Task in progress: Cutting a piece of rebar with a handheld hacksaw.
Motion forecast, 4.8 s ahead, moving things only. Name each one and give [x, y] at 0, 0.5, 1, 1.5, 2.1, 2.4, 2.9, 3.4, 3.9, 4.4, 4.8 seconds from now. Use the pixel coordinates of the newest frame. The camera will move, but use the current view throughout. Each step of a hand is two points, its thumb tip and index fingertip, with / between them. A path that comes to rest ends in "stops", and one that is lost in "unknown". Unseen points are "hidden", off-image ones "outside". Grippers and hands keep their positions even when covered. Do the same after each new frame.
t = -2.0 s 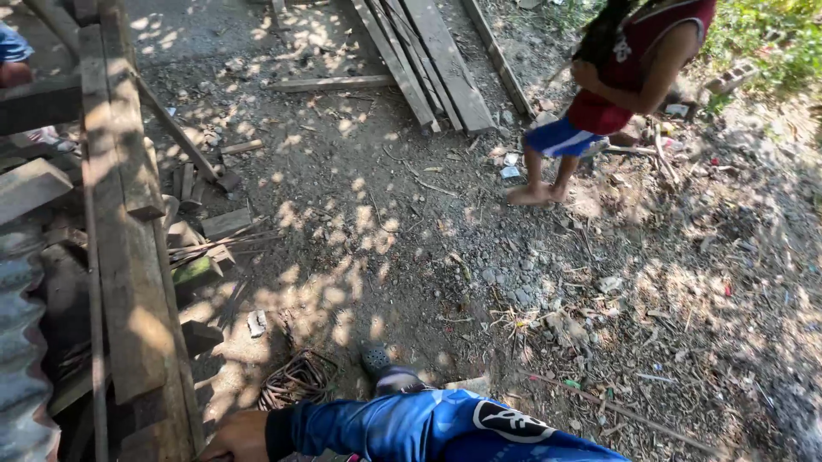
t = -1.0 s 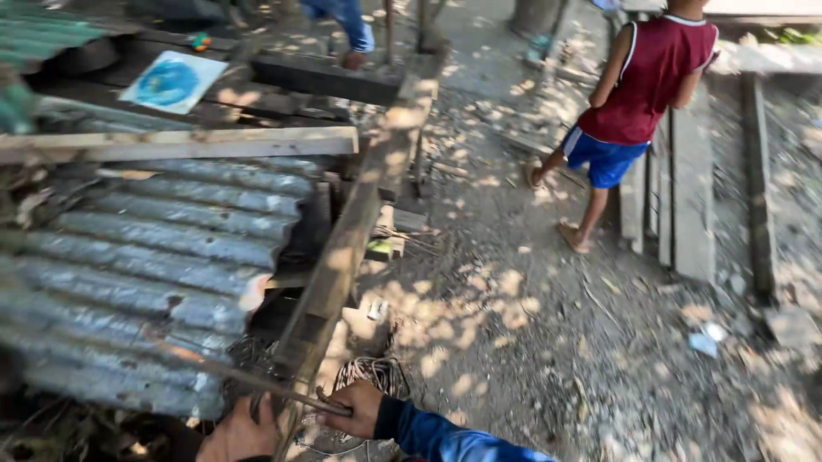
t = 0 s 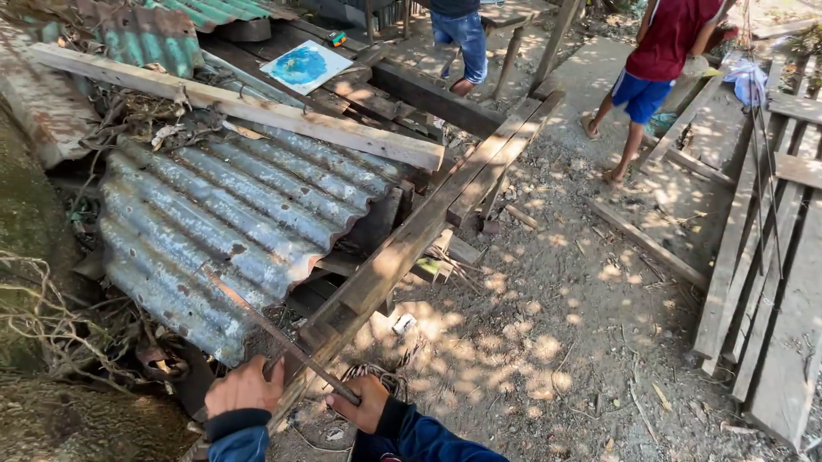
right hand: [328, 400]/[348, 410] [335, 401]/[352, 412] [337, 400]/[352, 407] [336, 400]/[354, 412] [338, 396]/[356, 407] [335, 397]/[357, 409] [334, 397]/[360, 409] stops

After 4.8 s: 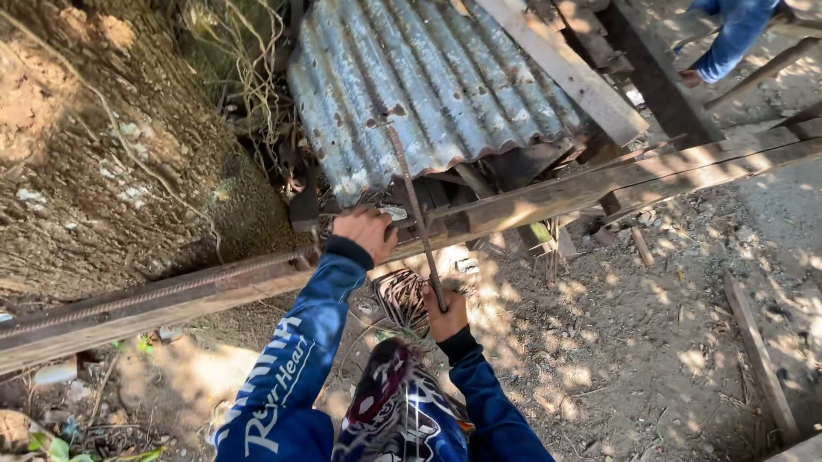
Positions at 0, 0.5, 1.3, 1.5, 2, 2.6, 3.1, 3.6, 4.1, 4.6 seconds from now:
rusty metal-frame hacksaw: [415, 213] [422, 218] [416, 227] stops
left hand: [394, 232]/[383, 226] [395, 229]/[381, 228] [389, 227]/[381, 222] [360, 212]/[354, 207] [329, 207]/[335, 220] [391, 266]/[372, 230] [382, 265]/[375, 238] [385, 267]/[370, 241] [387, 266]/[374, 241] [383, 259]/[375, 241]

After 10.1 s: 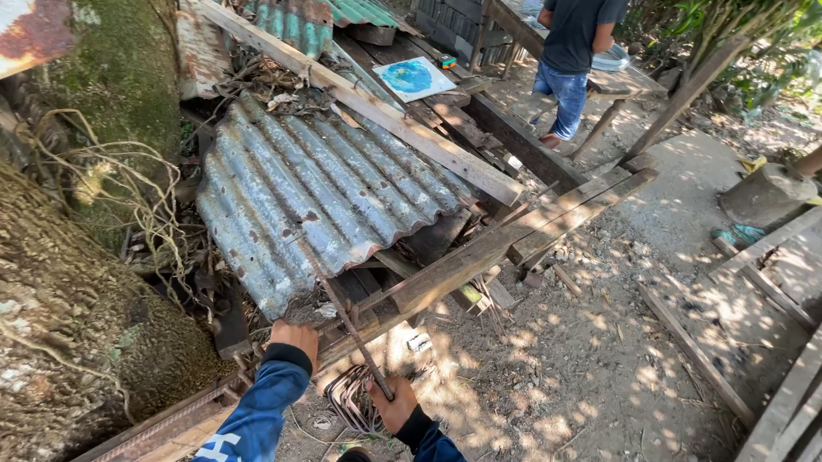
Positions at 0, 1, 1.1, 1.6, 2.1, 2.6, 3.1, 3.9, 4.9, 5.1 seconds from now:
left hand: [313, 358]/[303, 345] [318, 365]/[302, 341] [320, 365]/[301, 341] [320, 367]/[301, 340] [306, 336]/[298, 331] [305, 339]/[298, 333] [304, 337]/[302, 333] [308, 347]/[300, 328] [307, 338]/[301, 327] [307, 336]/[301, 327]
right hand: [370, 384]/[385, 393] [368, 381]/[385, 407] [368, 382]/[384, 408] [368, 384]/[390, 411] [364, 385]/[379, 407] [365, 385]/[380, 409] [364, 385]/[380, 407] [374, 378]/[377, 394] [370, 377]/[384, 401] [364, 376]/[376, 399]

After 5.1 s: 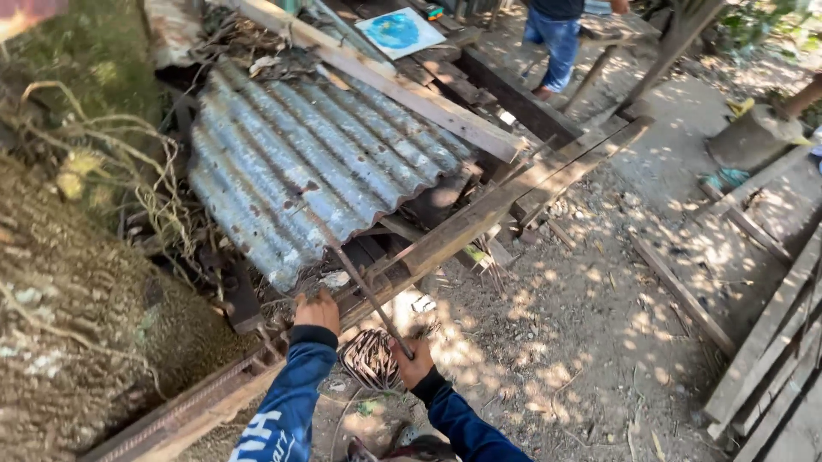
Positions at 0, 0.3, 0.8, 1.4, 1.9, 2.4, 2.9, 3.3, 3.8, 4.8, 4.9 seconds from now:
rusty metal-frame hacksaw: [358, 281] [365, 285] [369, 282] [370, 284] [368, 283] [368, 283] [369, 286] [367, 284] [360, 280] [374, 286] [375, 287]
left hand: [328, 306]/[321, 297] [328, 307]/[321, 299] [328, 313]/[321, 301] [333, 329]/[317, 295] [326, 309]/[320, 297] [329, 308]/[323, 301] [328, 310]/[324, 307] [330, 307]/[326, 306] [324, 304]/[319, 302] [342, 314]/[321, 287] [343, 305]/[321, 286]
right hand: [389, 342]/[401, 363] [387, 344]/[397, 367] [399, 344]/[401, 362] [397, 348]/[405, 370] [395, 344]/[405, 364] [396, 344]/[405, 372] [395, 347]/[406, 375] [395, 346]/[405, 370] [400, 346]/[406, 369] [414, 356]/[427, 384] [414, 356]/[427, 384]

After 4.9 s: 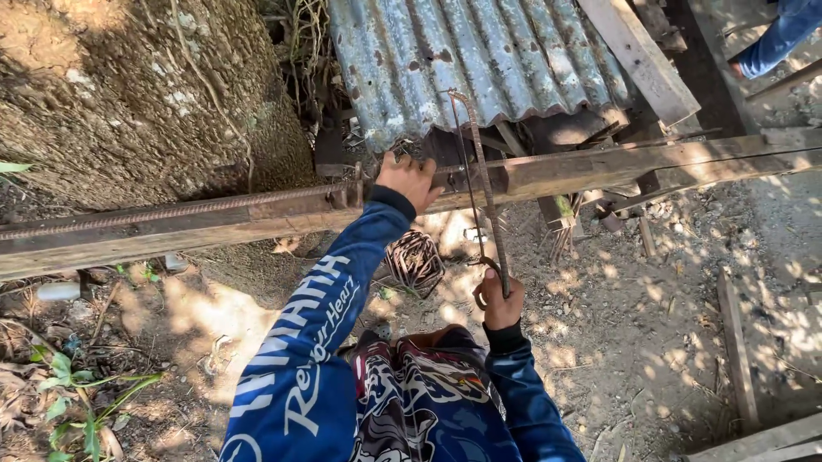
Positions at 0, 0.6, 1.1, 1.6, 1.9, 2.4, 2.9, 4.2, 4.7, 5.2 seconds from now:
rusty metal-frame hacksaw: [482, 187] [475, 197] [468, 200] [467, 204] [466, 197] [492, 184] [493, 183] [495, 203] [494, 208] [489, 219]
left hand: [437, 193]/[424, 165] [439, 180]/[421, 171] [430, 182]/[411, 176] [416, 180]/[412, 178] [421, 183]/[417, 172] [448, 169]/[443, 166] [446, 169]/[441, 164] [447, 176]/[437, 169] [448, 170]/[432, 167] [443, 173]/[430, 172]
right hand: [491, 269]/[489, 300] [482, 276]/[479, 301] [476, 272]/[472, 301] [471, 275]/[463, 287] [467, 268]/[463, 290] [505, 263]/[494, 269] [500, 264]/[497, 262] [532, 301]/[511, 316] [534, 302]/[511, 318] [527, 308]/[506, 328]

